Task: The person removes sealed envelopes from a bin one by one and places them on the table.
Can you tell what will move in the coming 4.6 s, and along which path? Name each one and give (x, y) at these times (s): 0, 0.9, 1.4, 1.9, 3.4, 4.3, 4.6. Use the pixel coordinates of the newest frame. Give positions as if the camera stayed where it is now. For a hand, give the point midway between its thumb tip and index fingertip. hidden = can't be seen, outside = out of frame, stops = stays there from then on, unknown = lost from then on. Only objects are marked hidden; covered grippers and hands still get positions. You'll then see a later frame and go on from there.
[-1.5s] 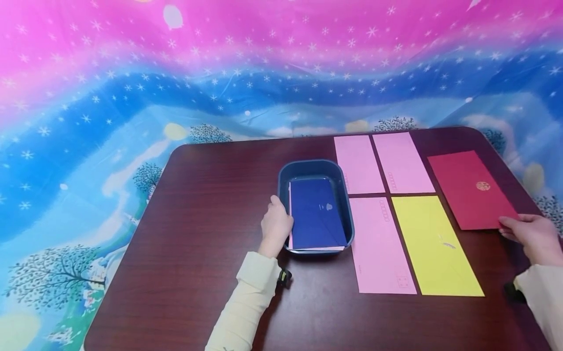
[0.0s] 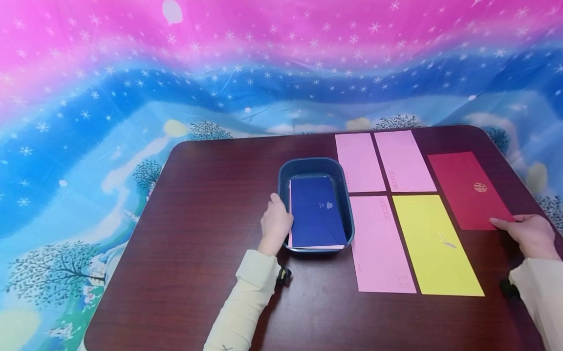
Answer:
left hand: (285, 207) (285, 208) (285, 207) (285, 208) (282, 198) (305, 234) (299, 216)
right hand: (510, 223) (516, 222) (511, 222) (498, 192) (355, 213) stops

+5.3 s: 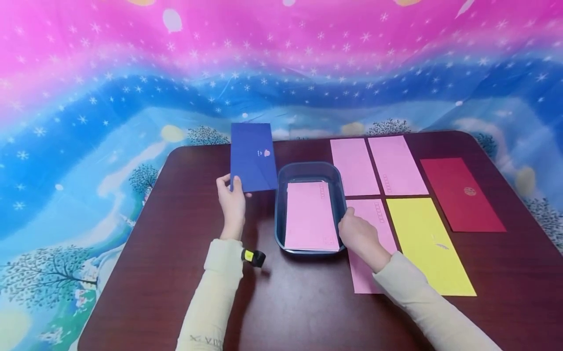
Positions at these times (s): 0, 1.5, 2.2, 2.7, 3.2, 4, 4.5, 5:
dark blue envelope: (253, 157) (262, 170) stops
pink envelope: (311, 215) (311, 215) (311, 215) (311, 215) (311, 214) (308, 206) (270, 200) (245, 233)
left hand: (237, 176) (256, 192) (256, 184) (290, 217) (303, 230) (292, 213) (247, 218) (222, 252)

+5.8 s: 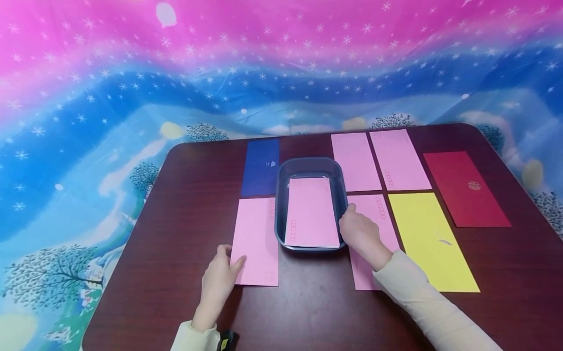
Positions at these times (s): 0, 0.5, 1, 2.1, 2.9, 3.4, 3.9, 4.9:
pink envelope: (311, 212) (311, 212) (311, 212) (311, 212) (311, 211) (302, 200) (280, 180) (222, 175)
left hand: (238, 254) (239, 257) (239, 257) (291, 226) (300, 235) (292, 222) (261, 202) (205, 188)

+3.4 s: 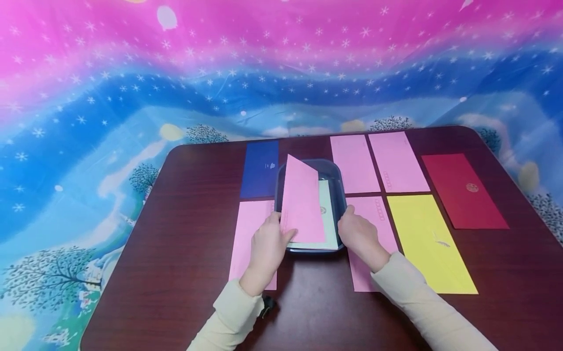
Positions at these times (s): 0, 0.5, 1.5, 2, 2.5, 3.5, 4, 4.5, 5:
pink envelope: (302, 202) (280, 181) (221, 176) (220, 178) (223, 173) stops
light green envelope with gold seal: (326, 216) (326, 216) (326, 216) (326, 216) (326, 216) (326, 216) (326, 216) (326, 216) (310, 211)
left hand: (291, 223) (260, 204) (205, 190) (213, 198) (219, 195) (219, 194) (217, 193) (261, 183) (302, 225)

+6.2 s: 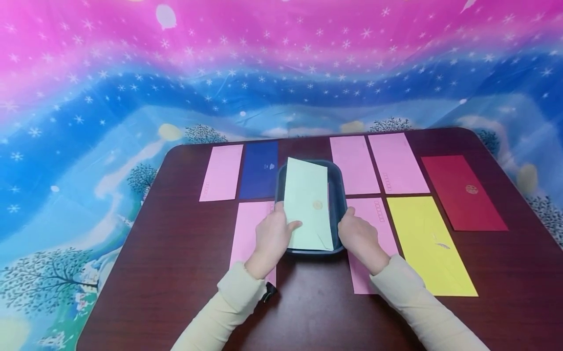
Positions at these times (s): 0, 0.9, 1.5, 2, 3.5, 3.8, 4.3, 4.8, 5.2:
light green envelope with gold seal: (307, 204) (270, 203) (214, 235) (204, 246) stops
left hand: (295, 214) (248, 214) (193, 243) (183, 252) (191, 258) (191, 259) (193, 245) (261, 216) (289, 218)

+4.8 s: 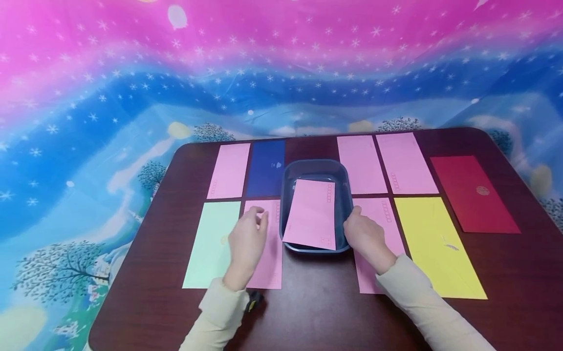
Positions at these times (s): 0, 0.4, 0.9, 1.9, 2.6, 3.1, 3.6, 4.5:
pink envelope: (311, 214) (311, 214) (313, 213) (310, 207) (278, 191) (213, 189) (184, 202) (186, 202)
left hand: (268, 214) (295, 216) (302, 224) (299, 220) (255, 203) (188, 203) (160, 217) (172, 220)

